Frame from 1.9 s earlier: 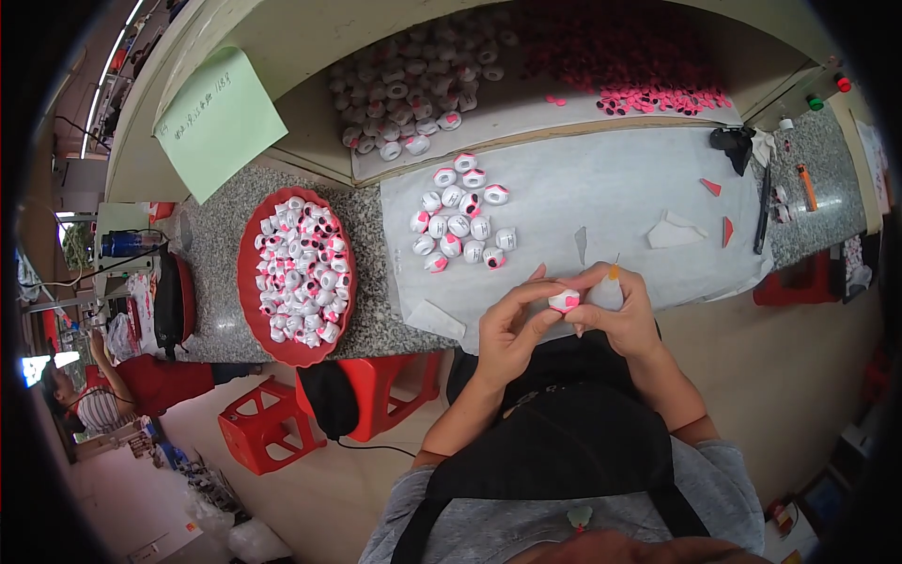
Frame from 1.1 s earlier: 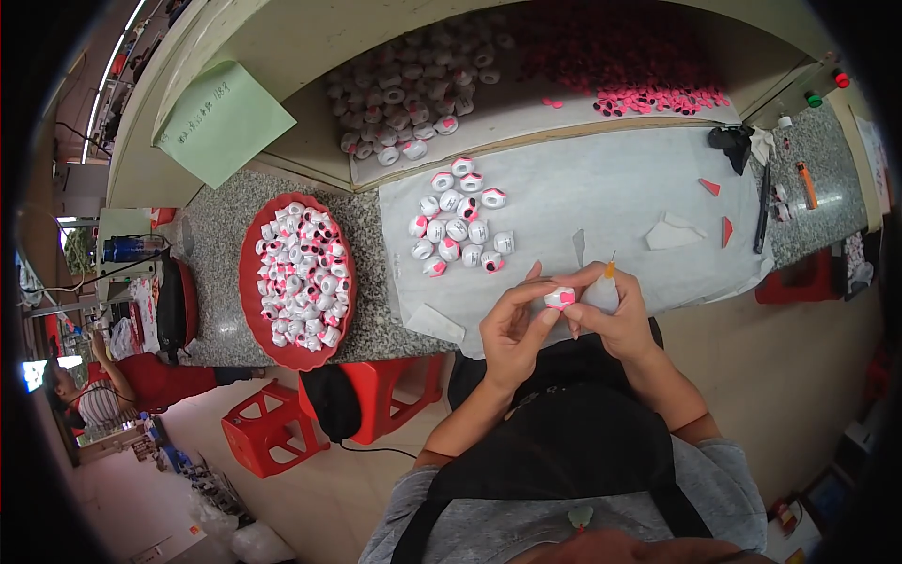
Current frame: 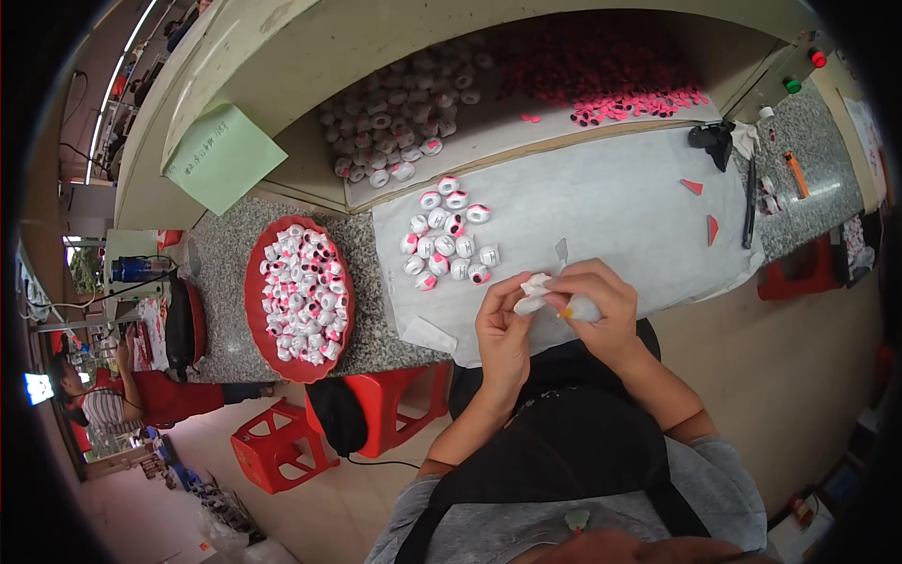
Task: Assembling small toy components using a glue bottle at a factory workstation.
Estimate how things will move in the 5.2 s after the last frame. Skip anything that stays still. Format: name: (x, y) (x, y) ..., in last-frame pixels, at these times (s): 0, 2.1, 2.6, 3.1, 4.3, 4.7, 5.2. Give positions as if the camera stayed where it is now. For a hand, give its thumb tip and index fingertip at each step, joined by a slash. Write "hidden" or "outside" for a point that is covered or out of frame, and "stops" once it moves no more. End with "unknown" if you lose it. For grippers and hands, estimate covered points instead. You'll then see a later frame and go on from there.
glue bottle with orange nozzle: (582, 309) (864, 387) hidden hidden (735, 433) (666, 311) (636, 285)
white and pink toy piece: (530, 302) (501, 244) stops
crumpled white tissue: (537, 285) (612, 234) stops
right hand: (555, 297)/(559, 285) (842, 370)/(849, 318) unknown

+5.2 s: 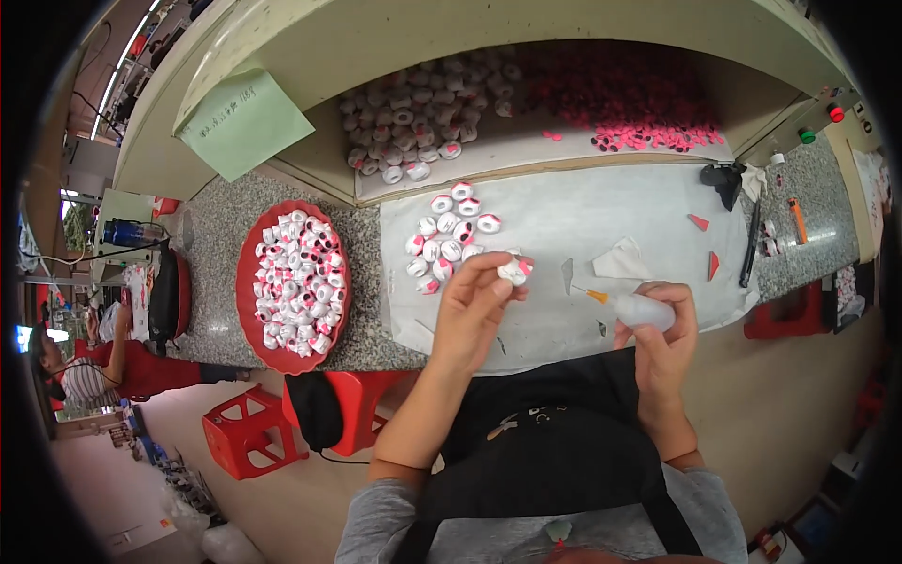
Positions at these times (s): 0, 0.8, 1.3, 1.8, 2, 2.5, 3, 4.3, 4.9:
glue bottle with orange nozzle: (638, 310) (607, 354) (612, 358) (609, 364) (613, 364) (606, 366) (634, 312) (594, 305) (582, 295)
white and pink toy piece: (514, 269) (536, 310) (536, 314) (540, 318) (539, 316) (547, 319) (514, 304) (535, 303) (541, 302)
left hand: (509, 285)/(505, 253) (536, 327)/(527, 289) (537, 330)/(527, 295) (540, 333)/(532, 299) (540, 333)/(533, 299) (546, 338)/(543, 305) (519, 322)/(507, 288) (532, 320)/(528, 288) (535, 319)/(535, 291)
right hand: (634, 328)/(644, 297) (576, 374)/(619, 341) (578, 377)/(619, 345) (574, 384)/(616, 353) (576, 385)/(618, 353) (570, 386)/(611, 353) (612, 320)/(642, 297) (554, 317)/(559, 310) (546, 320)/(550, 296)

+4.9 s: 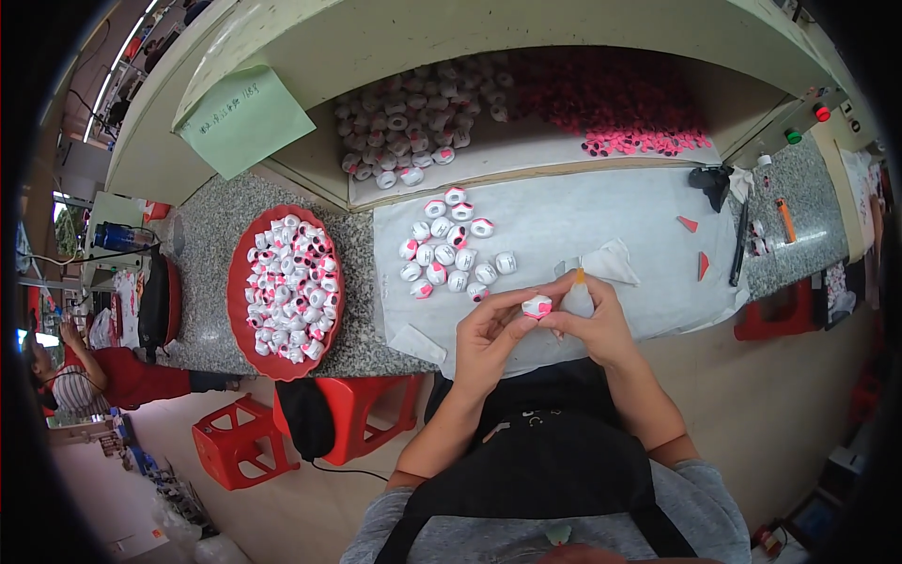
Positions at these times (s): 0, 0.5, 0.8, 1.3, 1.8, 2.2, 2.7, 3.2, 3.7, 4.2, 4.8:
glue bottle with orange nozzle: (578, 298) (582, 295) (580, 299) (581, 304) (583, 301) (613, 284) (619, 291) (616, 341) (601, 362) stops
white and pink toy piece: (537, 306) (541, 302) (539, 302) (540, 312) (543, 310) (484, 249) stops
white and pink toy piece: hidden hidden hidden hidden hidden hidden (514, 194) (516, 307) (524, 315) (525, 316) (531, 319)
left hand: (531, 322)/(531, 295) (534, 316)/(536, 290) (531, 317)/(532, 290) (536, 324)/(534, 300) (537, 324)/(537, 299) (498, 166)/(496, 143) (522, 204)/(518, 185) (518, 323)/(505, 290) (526, 333)/(513, 298) (528, 334)/(515, 299) (535, 337)/(527, 302)
right hand: (543, 323)/(546, 299) (546, 316)/(550, 295) (546, 317)/(544, 294) (550, 325)/(548, 304) (553, 323)/(551, 298) (584, 296)/(587, 257) (617, 307)/(618, 278) (596, 357)/(634, 322) (567, 386)/(610, 352) stops

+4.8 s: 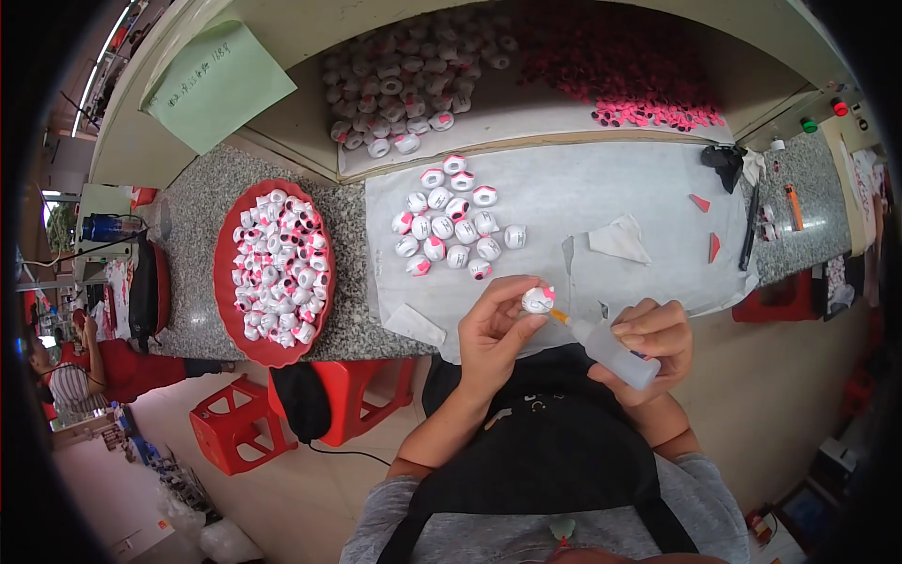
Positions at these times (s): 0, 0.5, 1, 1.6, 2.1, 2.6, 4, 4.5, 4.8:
glue bottle with orange nozzle: (617, 352) (624, 346) (564, 97) (604, 255) (596, 288) (580, 298) (607, 268) (623, 273) (623, 274)
white and pink toy piece: (538, 299) (538, 293) (490, 277) (508, 274) (536, 292) (537, 304) (536, 237) (509, 219) (509, 219)
small pink and black insert: hidden hidden hidden (544, 268) (548, 297) (544, 307) hidden hidden hidden
left hand: (542, 319)/(533, 281) (540, 314)/(532, 278) (495, 295)/(478, 260) (512, 295)/(498, 260) (535, 311)/(532, 282) (529, 321)/(530, 292) (537, 254)/(537, 228) (440, 131)/(446, 111) (473, 221)/(468, 185)
right hand: (582, 380)/(630, 342) (588, 368)/(635, 331) (562, 111)/(554, 88) (560, 265)/(565, 256) (555, 305)/(561, 292) (542, 324)/(540, 293) (581, 274)/(578, 234) (609, 287)/(615, 251) (622, 290)/(621, 256)

